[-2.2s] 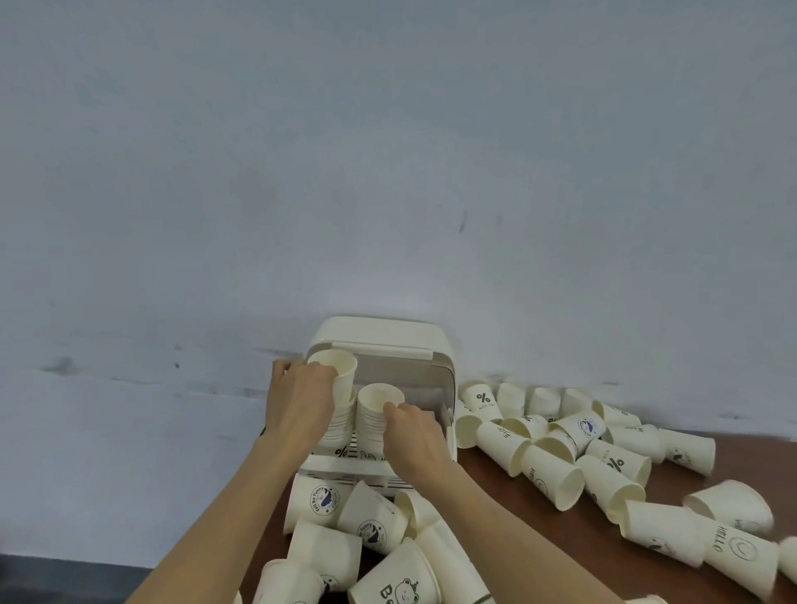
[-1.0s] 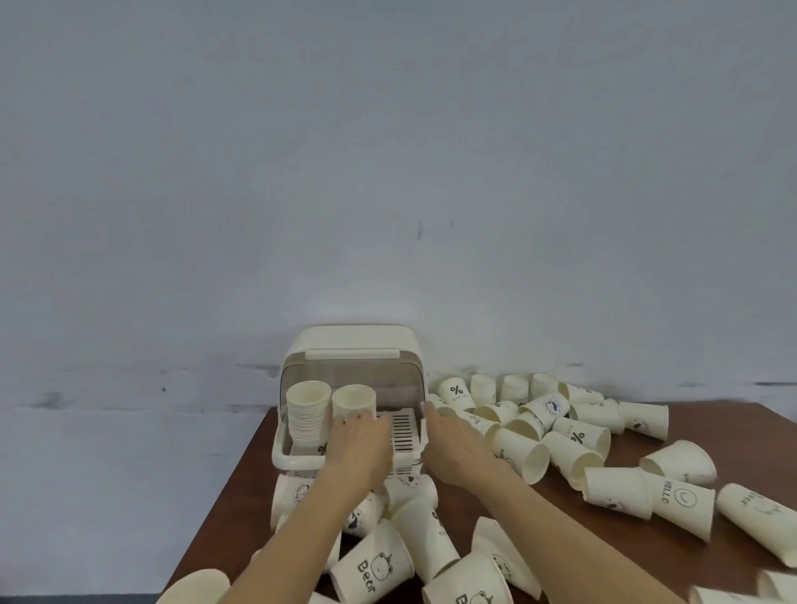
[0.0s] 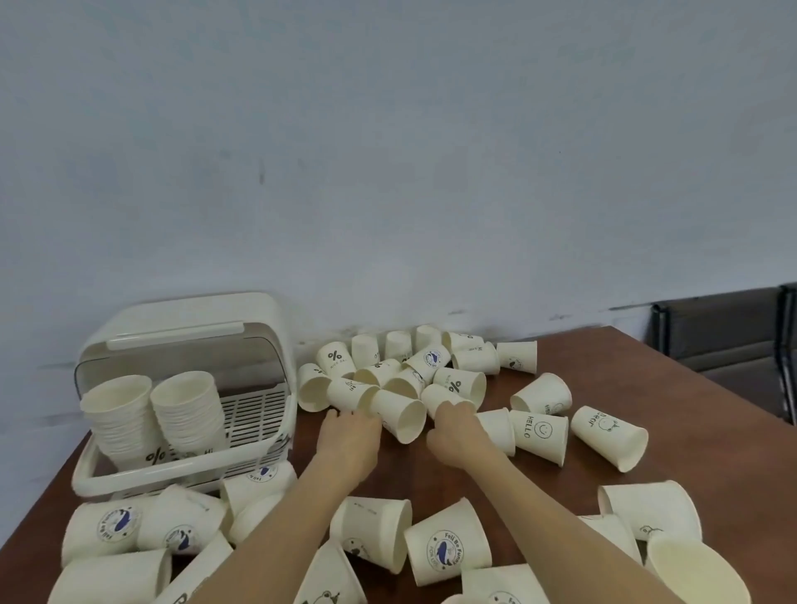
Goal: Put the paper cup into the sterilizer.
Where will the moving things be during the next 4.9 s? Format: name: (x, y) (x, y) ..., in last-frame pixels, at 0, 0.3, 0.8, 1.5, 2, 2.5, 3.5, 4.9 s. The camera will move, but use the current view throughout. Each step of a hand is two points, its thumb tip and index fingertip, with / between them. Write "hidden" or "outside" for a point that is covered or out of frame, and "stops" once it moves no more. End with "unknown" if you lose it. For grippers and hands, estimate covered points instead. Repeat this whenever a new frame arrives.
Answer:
paper cup with black print: (351, 396) (350, 391) (356, 399) (294, 340) (108, 323) (99, 363) (115, 393) (114, 394)
paper cup with black print: (445, 401) (438, 392) (441, 385) (356, 351) (180, 335) (167, 388) (181, 384) (179, 386)
left hand: (362, 434)/(371, 420) (356, 420)/(363, 395) (339, 414)/(348, 398) (290, 349)/(285, 343) (88, 361)/(87, 357) (88, 383)/(84, 391) (101, 395)/(111, 399) (129, 424)/(97, 407)
right hand: (439, 427)/(441, 419) (431, 404)/(432, 409) (431, 397)/(437, 399) (360, 359)/(355, 367) (190, 346)/(191, 349) (200, 408)/(187, 407) (206, 409)/(195, 395) (226, 424)/(226, 397)

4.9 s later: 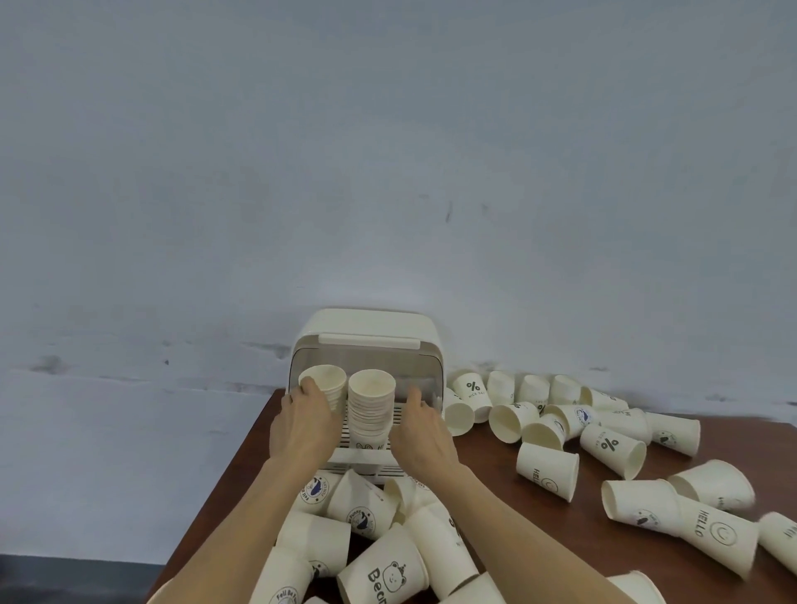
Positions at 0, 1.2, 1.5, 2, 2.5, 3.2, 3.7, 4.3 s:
stack of paper cups: (327, 400) (330, 374) (331, 373) (335, 375) stops
stack of paper cups: (370, 412) (370, 377) (371, 378) stops
paper cup with small logo: (641, 504) (641, 504) (641, 504) (641, 504) (641, 504) (641, 504) (616, 501) (594, 479)
left hand: (332, 407)/(310, 387) (340, 396)/(308, 382) (345, 393)/(312, 380) (349, 398)/(313, 380) (361, 414)/(350, 416) (509, 464)/(501, 460) (584, 488)/(591, 471) (537, 467)/(547, 458)
right hand: (406, 428)/(406, 403) (360, 401)/(383, 379) (360, 403)/(383, 385) (362, 407)/(386, 387) (405, 412)/(408, 417) (571, 464)/(575, 465) (676, 493)/(675, 490) (646, 482)/(644, 472)

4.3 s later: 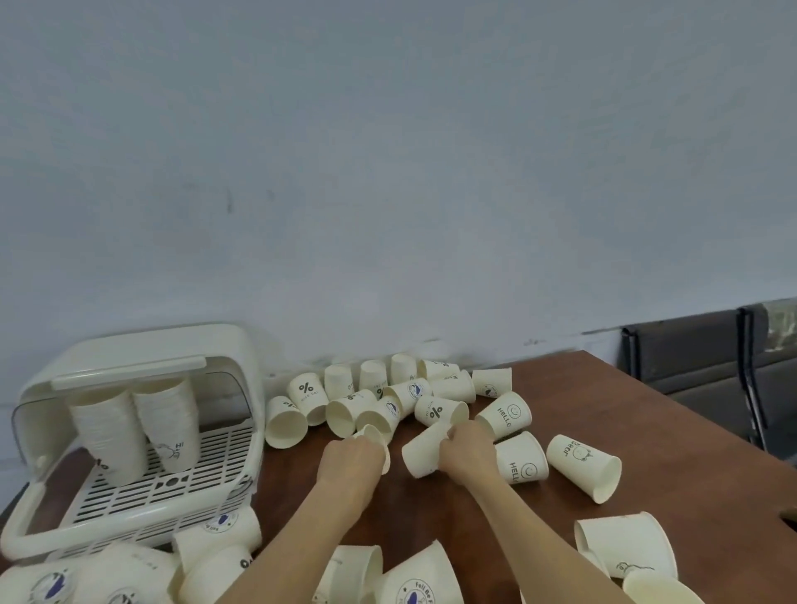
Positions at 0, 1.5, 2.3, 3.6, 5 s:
HELLO paper cup: (374, 448) (92, 472) (88, 488) (79, 495) (79, 495)
paper cup with small logo: (426, 450) (169, 466) (150, 474) stops
left hand: (353, 462)/(366, 448) (61, 487)/(57, 490) (47, 511)/(45, 490) (325, 475)/(322, 459) (300, 387)/(300, 382)
right hand: (452, 444)/(456, 433) (165, 477)/(171, 474) (157, 498)/(160, 473) (400, 441)/(395, 423) (357, 378)/(353, 381)

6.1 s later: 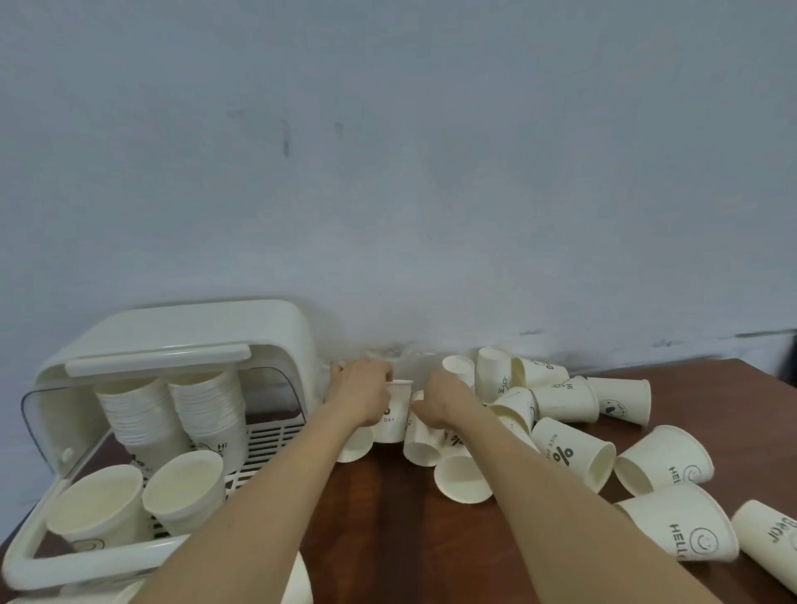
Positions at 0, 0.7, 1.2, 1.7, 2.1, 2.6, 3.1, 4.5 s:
paper cup with percent sign: (392, 411) (368, 392) (150, 468) (53, 455) (83, 482) (85, 509) stops
white printed paper cup: (423, 433) (416, 412) (253, 435) (173, 467) (180, 483) stops
white printed paper cup: (514, 435) (514, 435) (514, 435) (514, 435) (514, 435) (514, 435) (514, 435) (509, 465)
left hand: (378, 386)/(387, 375) (341, 370)/(360, 369) (119, 424)/(143, 430) (1, 443)/(34, 446) (51, 472)/(75, 473) (69, 495)/(95, 479) (268, 477)/(288, 453) (424, 508)/(428, 475)
right hand: (421, 402)/(430, 410) (438, 393)/(431, 408) (265, 427)/(266, 429) (182, 465)/(189, 466) (200, 508)/(203, 507) (207, 507)/(208, 477) (377, 485)/(370, 459) (511, 516)/(508, 493)

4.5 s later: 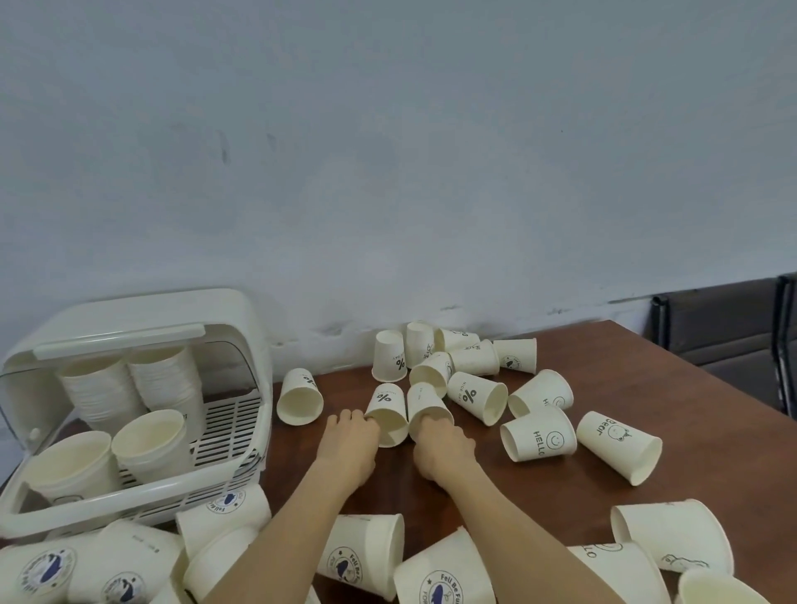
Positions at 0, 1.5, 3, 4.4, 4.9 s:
paper cup with percent sign: (387, 413) (256, 376) (51, 462) (67, 468) (67, 468)
white printed paper cup: (427, 408) (332, 381) (134, 436) (149, 448) (149, 448)
left hand: (360, 446)/(364, 423) (238, 364)/(240, 369) (11, 489)/(29, 486) (491, 455)/(468, 406) (680, 553)/(651, 505)
right hand: (428, 444)/(427, 430) (348, 363)/(352, 369) (158, 444)/(155, 438) (526, 451)/(517, 434) (698, 474)/(665, 443)

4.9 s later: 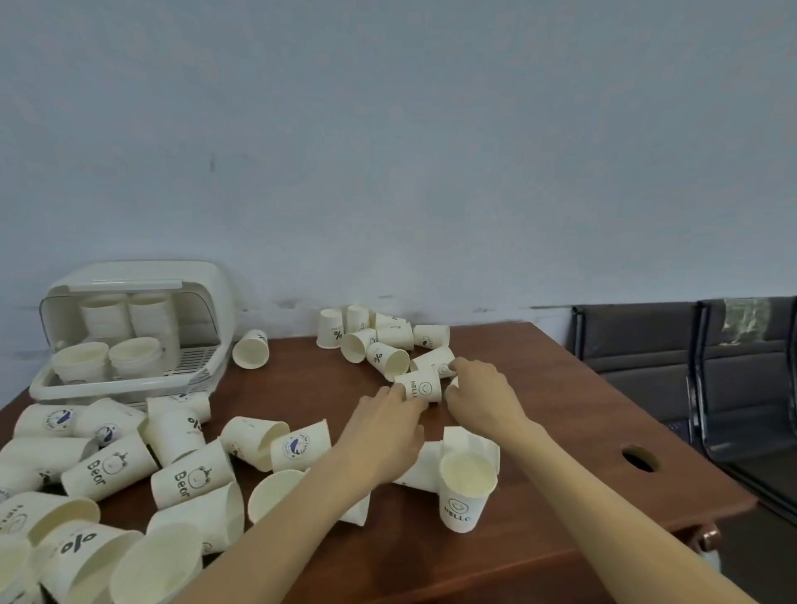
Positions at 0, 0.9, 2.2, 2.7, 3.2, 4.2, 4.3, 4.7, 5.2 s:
HELLO smiley paper cup: (466, 491) (464, 471) (157, 329) (57, 307) (72, 323) (67, 360) stops
paper cup with line drawing: (473, 445) (482, 431) (198, 324) (118, 313) (123, 350) stops
left hand: (420, 417)/(423, 399) (452, 448)/(451, 449) (127, 310)/(127, 325) (35, 305)/(27, 313) (55, 326)/(48, 332) (52, 379)/(67, 363) (53, 389)/(76, 372) (58, 441)/(85, 411) outside
right hand: (458, 385)/(454, 372) (495, 446)/(492, 447) (222, 324)/(221, 332) (140, 317)/(141, 323) (141, 361)/(139, 361) (131, 369)/(129, 370) (134, 374)/(135, 370) (137, 429)/(136, 405) outside

